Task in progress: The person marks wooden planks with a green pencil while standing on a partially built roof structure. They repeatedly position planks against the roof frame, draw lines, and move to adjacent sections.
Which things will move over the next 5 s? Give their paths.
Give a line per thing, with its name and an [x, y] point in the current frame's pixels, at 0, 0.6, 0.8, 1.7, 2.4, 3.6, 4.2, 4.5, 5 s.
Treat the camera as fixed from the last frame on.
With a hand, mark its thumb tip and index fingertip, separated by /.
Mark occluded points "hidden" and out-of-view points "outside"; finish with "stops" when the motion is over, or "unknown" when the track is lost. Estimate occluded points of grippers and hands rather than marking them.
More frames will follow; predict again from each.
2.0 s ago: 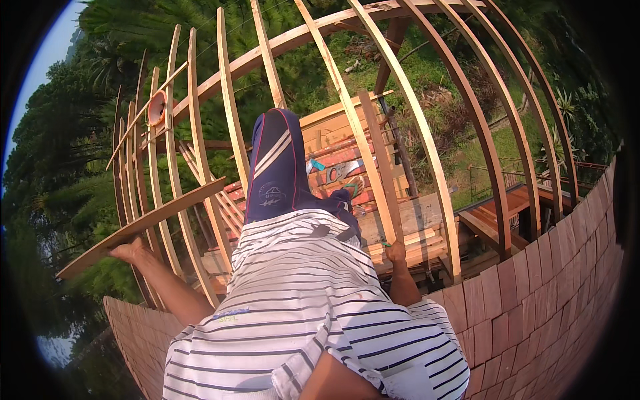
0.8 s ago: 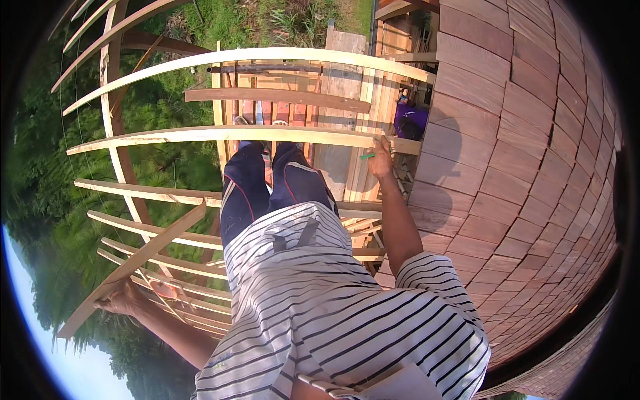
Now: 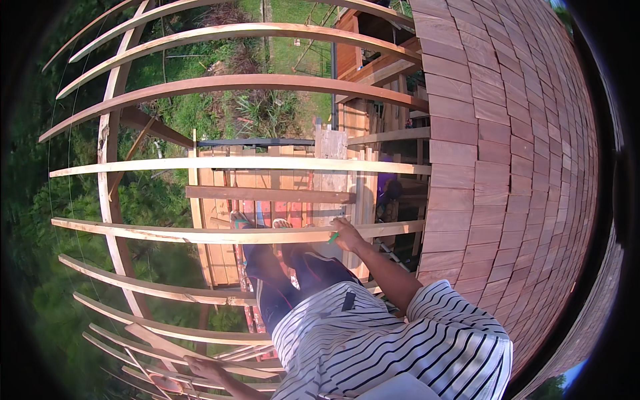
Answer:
flat light wooden plank: [185, 355] [257, 336] [275, 342] [332, 316] [226, 338] [197, 333] [191, 331] [171, 315] [159, 293]
green pencil: [334, 237] [352, 229] [354, 201] [272, 199] [326, 213] [325, 168] [310, 185] [301, 173] [288, 177]
left hand: [186, 356]/[186, 354] [261, 332]/[250, 329] [275, 335]/[271, 336] [328, 314]/[333, 309] [233, 334]/[234, 333] [205, 329]/[196, 328] [199, 325]/[192, 325] [181, 311]/[172, 311] [174, 293]/[154, 289]
right hand: [330, 233]/[333, 221] [344, 231]/[344, 223] [347, 207]/[344, 201] [268, 212]/[264, 201] [323, 219]/[320, 214] [317, 171]/[321, 167] [305, 189]/[307, 184] [300, 173]/[305, 163] [284, 178]/[288, 159]

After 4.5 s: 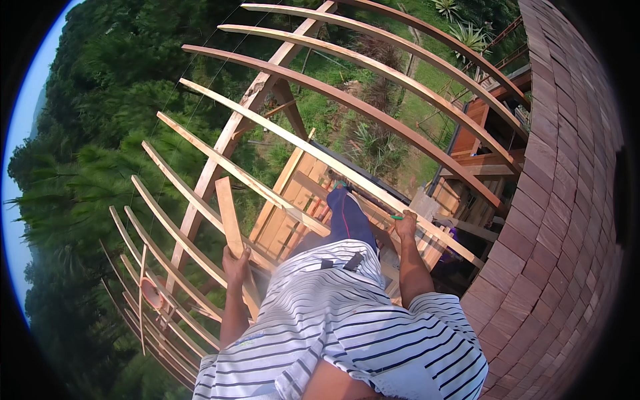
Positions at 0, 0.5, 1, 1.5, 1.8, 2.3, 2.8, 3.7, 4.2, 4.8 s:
flat light wooden plank: [236, 248] [251, 226] [229, 229] [227, 279] [227, 275] [165, 127] [209, 61] [230, 7] [304, 7] [327, 4]
green pencil: [397, 217] [385, 214] [386, 186] [387, 158] [379, 153] [365, 145] [346, 102] [338, 101] [331, 102] [327, 105]
left hand: [248, 250]/[238, 246] [265, 234]/[246, 221] [245, 230]/[222, 224] [240, 270]/[225, 277] [239, 268]/[234, 277] [175, 122]/[167, 130] [216, 65]/[207, 60] [236, 14]/[227, 7] [302, 12]/[300, 4] [326, 12]/[338, 7]
right hand: [397, 216]/[404, 212] [382, 213]/[392, 201] [384, 220]/[390, 205] [382, 154]/[383, 155] [380, 122]/[385, 123] [357, 139]/[368, 140] [348, 94]/[353, 100] [344, 95]/[346, 99] [340, 98]/[341, 101] [335, 103]/[336, 105]

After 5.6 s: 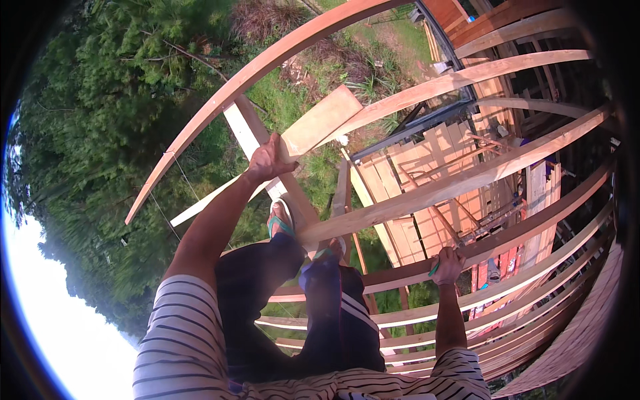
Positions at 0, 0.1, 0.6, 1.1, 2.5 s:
flat light wooden plank: [280, 152] [280, 150] [252, 85] [171, 129] [187, 161]
green pencil: [434, 268] [434, 269] hidden hidden [345, 29]
left hand: [295, 166]/[278, 143] [297, 164]/[278, 144] [266, 106]/[264, 75] [179, 138]/[155, 115] [189, 165]/[176, 146]
right hand: [437, 259]/[441, 255] [436, 261]/[441, 254] [422, 243]/[429, 236] [257, 112]/[263, 95] [330, 16]/[337, 12]

